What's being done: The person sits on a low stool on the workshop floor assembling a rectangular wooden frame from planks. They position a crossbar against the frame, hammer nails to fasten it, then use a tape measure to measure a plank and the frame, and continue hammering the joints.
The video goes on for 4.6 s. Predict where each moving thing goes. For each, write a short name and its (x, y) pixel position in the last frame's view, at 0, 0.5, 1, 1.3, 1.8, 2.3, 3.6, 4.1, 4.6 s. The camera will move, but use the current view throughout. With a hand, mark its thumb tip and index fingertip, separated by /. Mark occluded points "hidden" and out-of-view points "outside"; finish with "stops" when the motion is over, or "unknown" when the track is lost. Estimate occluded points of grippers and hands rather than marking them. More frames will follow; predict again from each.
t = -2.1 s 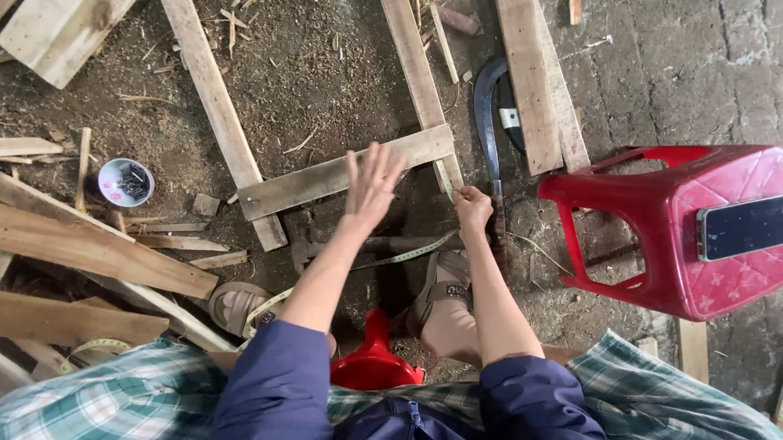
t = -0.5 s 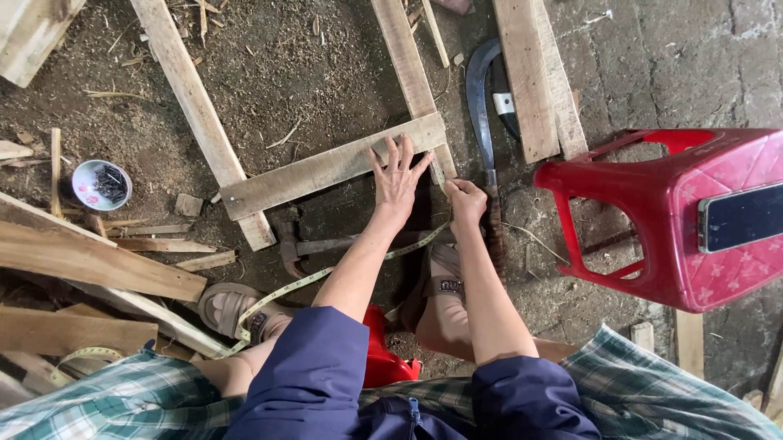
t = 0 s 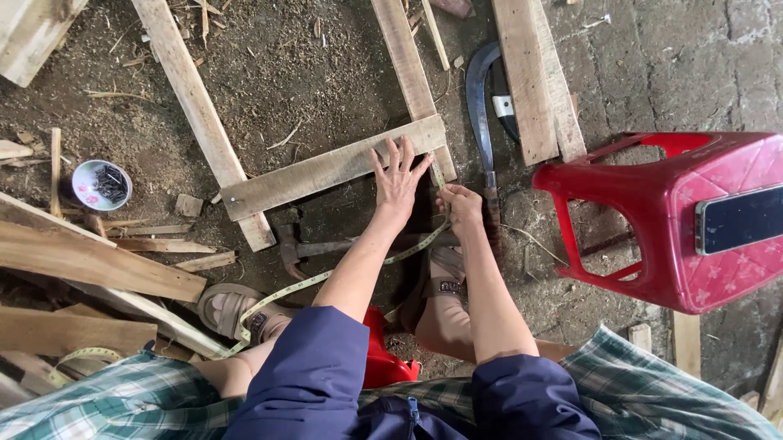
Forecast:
yellow-green soft tape measure: (404, 254) (402, 249) (402, 249) (401, 251) (404, 253) (277, 273) (289, 245) stops
left hand: (404, 185)/(429, 154) (403, 183)/(429, 155) (403, 184)/(428, 155) (403, 184)/(428, 156) (404, 184)/(423, 159) (198, 193)/(189, 185) (263, 205)/(259, 200) stops
right hand: (443, 188)/(445, 187) (445, 186)/(447, 185) (443, 189)/(447, 186) (443, 190)/(447, 187) (445, 185)/(451, 182) (306, 216)/(315, 216) (282, 231)/(289, 228) (282, 234)/(285, 233) (282, 234)/(285, 236)

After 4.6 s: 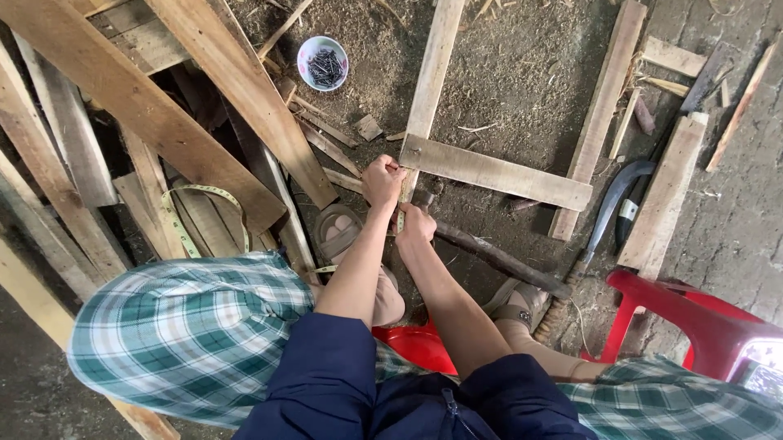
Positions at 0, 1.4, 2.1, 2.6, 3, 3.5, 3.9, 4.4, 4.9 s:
yellow-green soft tape measure: (400, 221) (400, 219) (399, 218) (399, 219) (398, 221) (399, 222) (398, 224) (388, 244) (428, 240)
right hand: (406, 205)/(407, 208) (405, 204)/(408, 205) (408, 206)/(411, 206) (406, 206)/(409, 205) (407, 207)/(410, 207) (401, 205)/(409, 207) (401, 208)/(409, 210) (403, 207)/(407, 208) (509, 205)/(516, 203)

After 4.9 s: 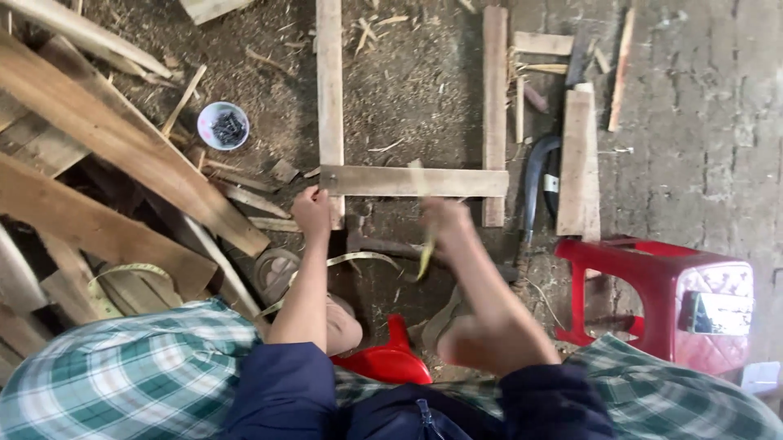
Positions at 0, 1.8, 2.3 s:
yellow-green soft tape measure: (367, 255) (449, 121) outside
left hand: (323, 191)/(318, 188) (266, 194)/(267, 155) outside

